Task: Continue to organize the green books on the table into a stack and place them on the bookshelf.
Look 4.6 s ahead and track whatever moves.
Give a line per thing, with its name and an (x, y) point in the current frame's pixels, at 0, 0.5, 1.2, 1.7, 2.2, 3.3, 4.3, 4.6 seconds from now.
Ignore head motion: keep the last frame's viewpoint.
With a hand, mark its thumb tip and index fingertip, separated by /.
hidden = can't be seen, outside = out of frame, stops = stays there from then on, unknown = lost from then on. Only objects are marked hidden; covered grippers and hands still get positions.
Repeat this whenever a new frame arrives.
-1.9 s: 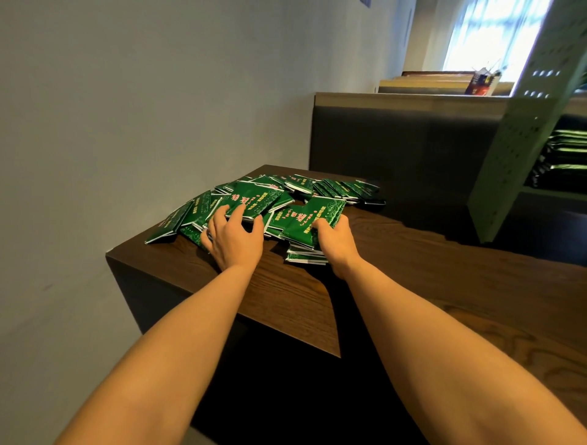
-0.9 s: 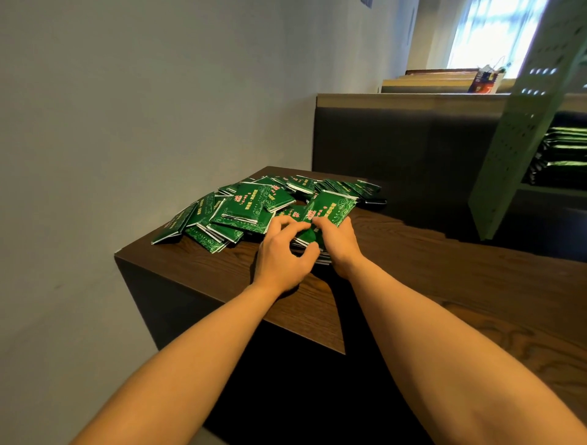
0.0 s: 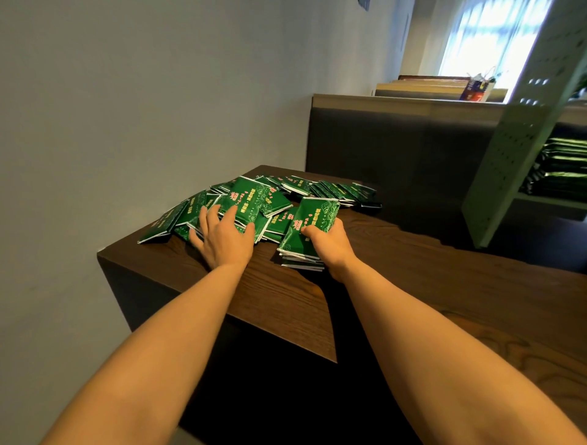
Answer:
stack of green booklets: (308, 231) (308, 232) (308, 232) (307, 233) (310, 232) (304, 240) (332, 235) (334, 234)
green booklet: (244, 199) (267, 201) hidden hidden hidden hidden hidden hidden
green booklet: hidden hidden (266, 197) (266, 197) (262, 195) (284, 231) hidden hidden
green booklet: hidden hidden hidden hidden hidden (271, 199) (279, 215) (285, 221)
left hand: (250, 223)/(233, 207) (244, 214)/(241, 202) (264, 238)/(238, 209) (257, 234)/(245, 219) (254, 221)/(254, 209) (291, 214)/(301, 227) (289, 238)/(278, 221) (286, 240)/(287, 228)
right hand: (298, 229)/(312, 223) (304, 228)/(329, 214) (304, 225)/(322, 217) (303, 226)/(322, 217) (306, 224)/(323, 217) (315, 207)/(325, 211) (338, 224)/(349, 220) (342, 222)/(351, 220)

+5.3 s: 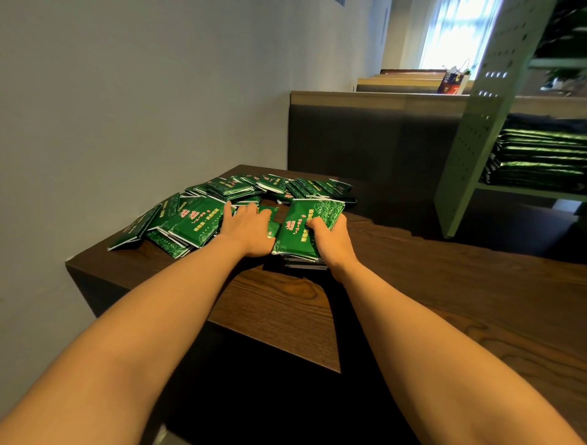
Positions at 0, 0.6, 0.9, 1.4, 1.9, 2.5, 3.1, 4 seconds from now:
stack of green booklets: (306, 231) (308, 233) (305, 233) (304, 231) (283, 228) (283, 231) (301, 228) (397, 260)
green booklet: (261, 220) (251, 202) (291, 226) hidden hidden hidden hidden hidden
green booklet: (197, 220) (197, 220) (197, 220) (197, 220) (194, 218) (192, 222) (282, 253) hidden
left hand: (274, 236)/(268, 212) (255, 202)/(243, 207) (290, 224)/(286, 224) (259, 209)/(261, 224) (202, 229)/(174, 214) (190, 231)/(183, 213) (259, 249)/(266, 223) (404, 250)/(395, 247)
right hand: (309, 220)/(321, 215) (312, 220)/(324, 215) (319, 203)/(327, 209) (302, 221)/(313, 218) (288, 221)/(300, 217) (286, 225)/(303, 218) (304, 220)/(290, 228) (397, 254)/(393, 229)

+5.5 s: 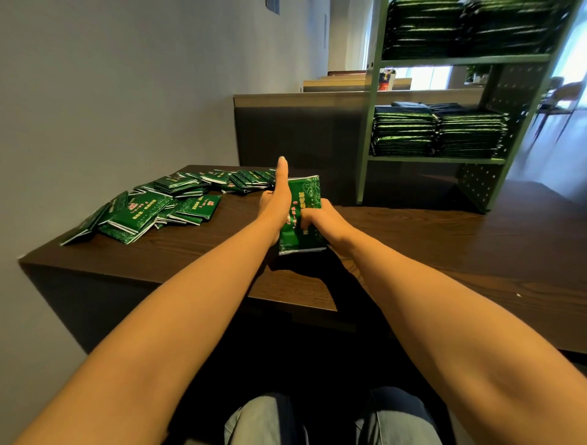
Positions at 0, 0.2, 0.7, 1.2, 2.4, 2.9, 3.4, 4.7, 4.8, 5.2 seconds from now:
stack of green booklets: (301, 216) (302, 203) (291, 164) (336, 3) outside outside outside outside outside outside
left hand: (283, 152)/(285, 194) (302, 172)/(300, 193) (293, 130)/(285, 163) outside/(326, 24) outside outside outside unknown
right hand: (299, 226)/(296, 217) (302, 211)/(297, 212) (293, 157)/(283, 162) outside/(318, 14) outside outside outside unknown

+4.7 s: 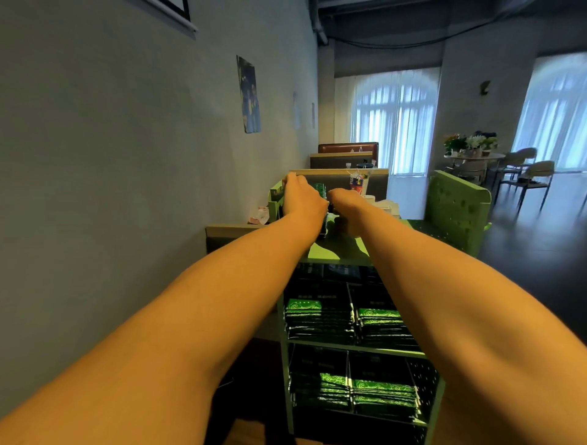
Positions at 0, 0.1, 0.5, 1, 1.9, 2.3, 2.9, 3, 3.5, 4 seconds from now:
stack of green booklets: (323, 207) (320, 206) (322, 207) (320, 235) hidden hidden hidden hidden hidden hidden

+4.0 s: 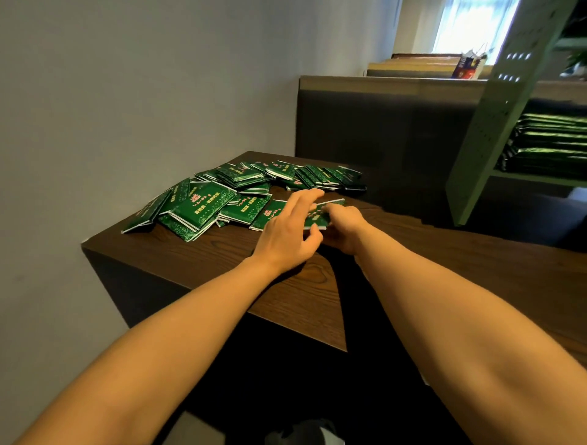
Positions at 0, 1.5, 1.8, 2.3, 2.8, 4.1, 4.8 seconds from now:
stack of green booklets: (322, 214) (319, 222) (322, 224) (323, 213) (312, 214) (304, 215) (280, 220)
green booklet: (272, 215) (307, 209) (312, 208) (300, 202) hidden hidden hidden
green booklet: (244, 207) (244, 207) (244, 207) (244, 207) (232, 211) (284, 206) hidden
left hand: (313, 226)/(323, 193) (294, 221)/(303, 212) (299, 225)/(307, 209) (288, 213)/(289, 202) (274, 206)/(270, 202) (270, 214)/(273, 199) (220, 217)/(209, 202)
right hand: (320, 210)/(318, 214) (321, 217)/(312, 214) (327, 220)/(315, 215) (333, 212)/(322, 209) (318, 213)/(316, 207) (310, 214)/(310, 212) (286, 215)/(287, 206)

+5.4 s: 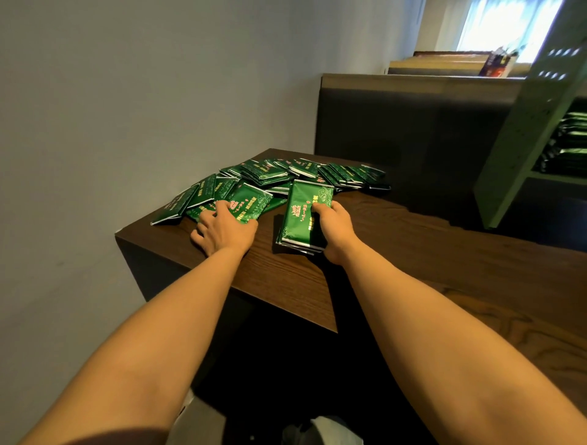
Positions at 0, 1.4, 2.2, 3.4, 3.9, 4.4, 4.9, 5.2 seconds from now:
stack of green booklets: (305, 216) (313, 214) (316, 215) (321, 214) (320, 215) (319, 214) (318, 200) (330, 212)
green booklet: (199, 213) (207, 214) (268, 235) (297, 240) hidden hidden hidden hidden
green booklet: hidden hidden hidden hidden (253, 212) (257, 219) (289, 197) hidden
left hand: (253, 221)/(230, 207) (261, 215)/(251, 198) (259, 229)/(271, 209) (276, 199)/(283, 207) (256, 214)/(251, 207) (245, 215)/(239, 205) (274, 215)/(277, 201) (266, 215)/(274, 205)
right hand: (312, 208)/(310, 210) (308, 199)/(317, 204) (314, 205)/(314, 212) (320, 206)/(317, 211) (318, 206)/(315, 211) (316, 206)/(316, 214) (317, 190)/(307, 196) (331, 201)/(335, 204)

